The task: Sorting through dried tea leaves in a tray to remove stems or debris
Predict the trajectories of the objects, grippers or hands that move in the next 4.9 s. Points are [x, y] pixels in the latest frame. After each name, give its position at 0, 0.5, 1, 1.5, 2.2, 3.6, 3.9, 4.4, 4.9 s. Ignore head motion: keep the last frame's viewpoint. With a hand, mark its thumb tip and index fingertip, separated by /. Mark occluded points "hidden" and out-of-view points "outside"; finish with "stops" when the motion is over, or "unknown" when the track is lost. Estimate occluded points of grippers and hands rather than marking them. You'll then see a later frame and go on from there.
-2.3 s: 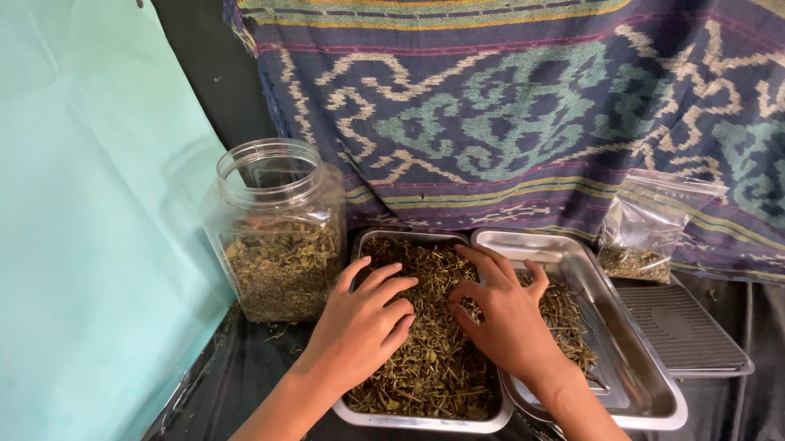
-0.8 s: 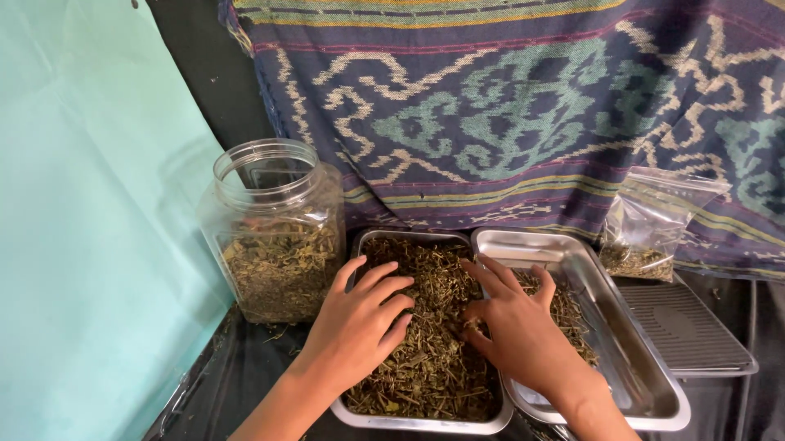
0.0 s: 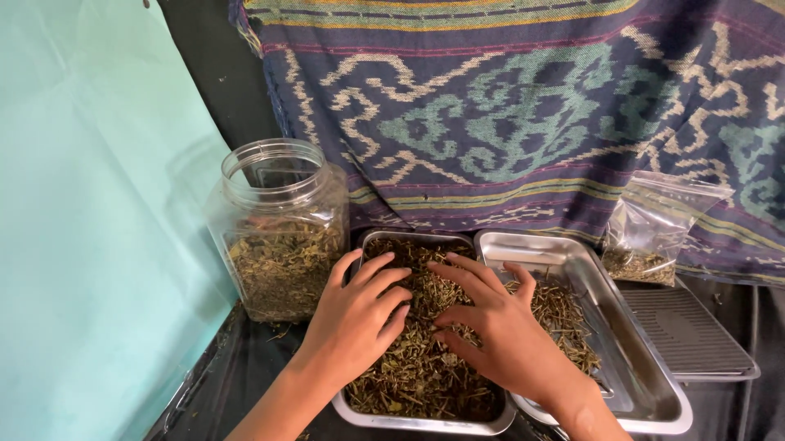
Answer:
dried tea stem: hidden hidden hidden hidden hidden [440, 316] [500, 291] hidden hidden
left hand: [405, 307]/[409, 297] [430, 324]/[428, 321] [428, 321]/[428, 309] [406, 307]/[408, 301] [407, 305]/[408, 305] [434, 326]/[430, 319] [407, 312]/[410, 307] [412, 314]/[408, 316] [412, 311]/[408, 310]
right hand: [436, 340]/[439, 338] [435, 331]/[439, 329] [442, 318]/[444, 314] [437, 346]/[434, 328] [504, 318]/[506, 315] [445, 318]/[444, 317] [505, 301]/[500, 306] [448, 369]/[457, 360] [453, 360]/[455, 363]

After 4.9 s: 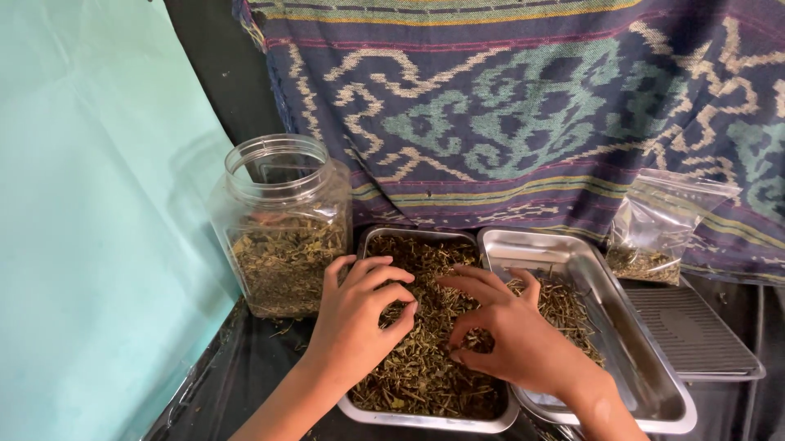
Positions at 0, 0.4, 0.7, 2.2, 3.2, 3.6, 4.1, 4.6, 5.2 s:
small dried tea leaf: [449, 352] [436, 313] [441, 316] [440, 308] [260, 154] hidden hidden hidden hidden
small dried tea leaf: hidden hidden hidden hidden hidden [444, 310] [440, 308] [264, 154] hidden
left hand: [415, 308]/[411, 308] [433, 314]/[430, 311] [441, 322]/[434, 315] [434, 312]/[441, 297] [258, 158]/[264, 172] [405, 275]/[409, 266] [436, 310]/[433, 308] [258, 159]/[263, 162] [357, 385]/[348, 355]
right hand: [456, 359]/[457, 361] [439, 323]/[443, 321] [441, 323]/[444, 323] [446, 321]/[443, 320] [460, 305]/[449, 297] [449, 316]/[449, 317] [444, 315]/[442, 310] stops

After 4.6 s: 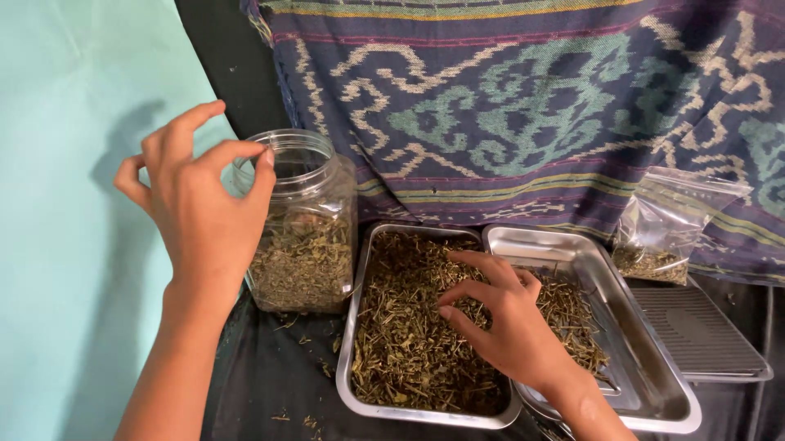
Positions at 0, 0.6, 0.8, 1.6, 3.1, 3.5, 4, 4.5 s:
green dried tea leaf: hidden hidden hidden [405, 311] [444, 314] [406, 241] [273, 152] hidden
left hand: [263, 154]/[267, 158] [359, 380]/[350, 350] [343, 368]/[351, 358] [408, 323]/[398, 315] [435, 321]/[438, 310] [401, 248]/[400, 234] [270, 154]/[268, 168] [407, 279]/[405, 274]
right hand: [443, 312]/[442, 310] [444, 315]/[441, 311] [444, 316]/[440, 311] [445, 310]/[439, 307] [444, 327]/[444, 328] [449, 307]/[442, 306] [450, 309]/[446, 308] [427, 346]/[425, 338]

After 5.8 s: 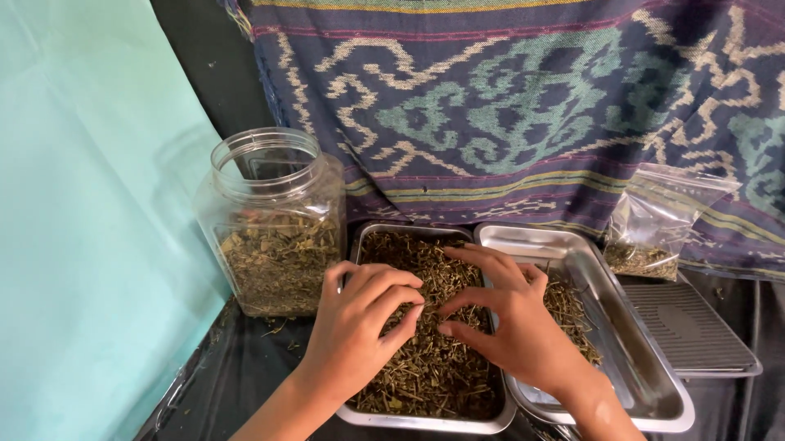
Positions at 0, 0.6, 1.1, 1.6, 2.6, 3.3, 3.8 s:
dried tea leaf sprig: [438, 320] [429, 311] [435, 310] [432, 313] [276, 159] hidden hidden
left hand: [420, 309]/[417, 301] [421, 306]/[417, 298] [432, 317]/[428, 304] [428, 317]/[423, 307] [276, 159]/[267, 166] [395, 352]/[391, 338] [396, 364]/[407, 346]

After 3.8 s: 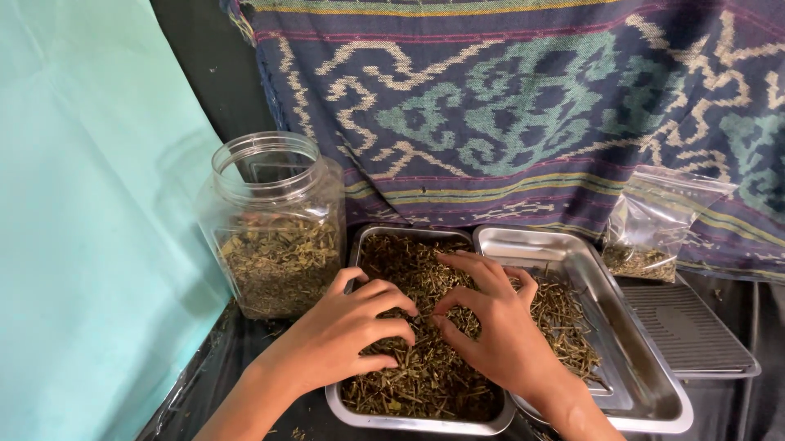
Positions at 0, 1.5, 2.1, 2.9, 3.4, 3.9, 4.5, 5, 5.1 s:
green dried tea leaf: hidden [404, 277] [271, 155] hidden hidden hidden hidden hidden hidden
left hand: [395, 364]/[406, 346] [403, 290]/[404, 277] [270, 160]/[267, 167] [405, 305]/[409, 298] [405, 308]/[405, 303] [403, 309]/[403, 307] [402, 307]/[402, 303] stops
right hand: [439, 321]/[440, 321] [448, 292]/[443, 293] [435, 313]/[428, 295] [438, 314]/[433, 313] [431, 336]/[433, 315] [454, 369]/[459, 329] [441, 314]/[450, 312] [425, 349]/[417, 340] [425, 355]/[407, 345]

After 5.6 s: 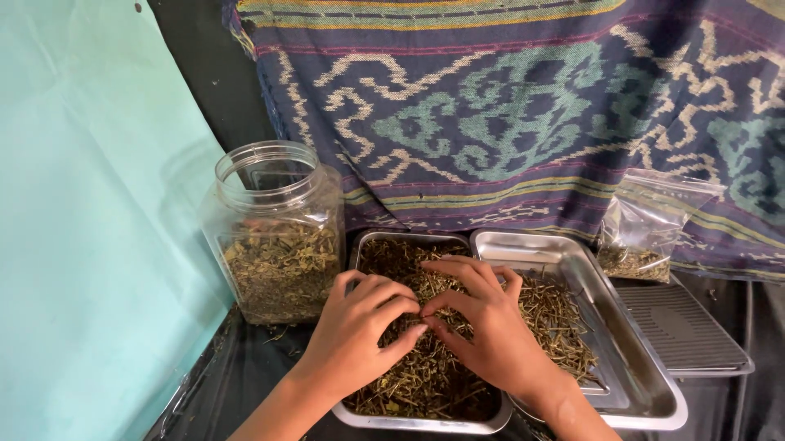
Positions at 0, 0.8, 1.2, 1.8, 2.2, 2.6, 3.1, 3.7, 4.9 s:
dried tea stem: [422, 317] [421, 311] [484, 273] hidden hidden hidden hidden hidden hidden
thin dried tea stem: hidden hidden hidden hidden [437, 302] [500, 276] hidden hidden hidden
left hand: [426, 326]/[419, 311] [416, 317]/[414, 310] [417, 329]/[415, 313] [414, 321]/[412, 319] [408, 312]/[406, 316] [401, 314]/[403, 314] [407, 320]/[403, 316] [398, 280]/[399, 271] [379, 282]/[388, 270]
right hand: [430, 323]/[428, 320] [428, 324]/[424, 302] [486, 279]/[490, 274] [445, 306]/[445, 293] [449, 312]/[449, 302] [497, 280]/[510, 270] [440, 319]/[435, 299] [439, 318]/[434, 300] [412, 342]/[405, 329]

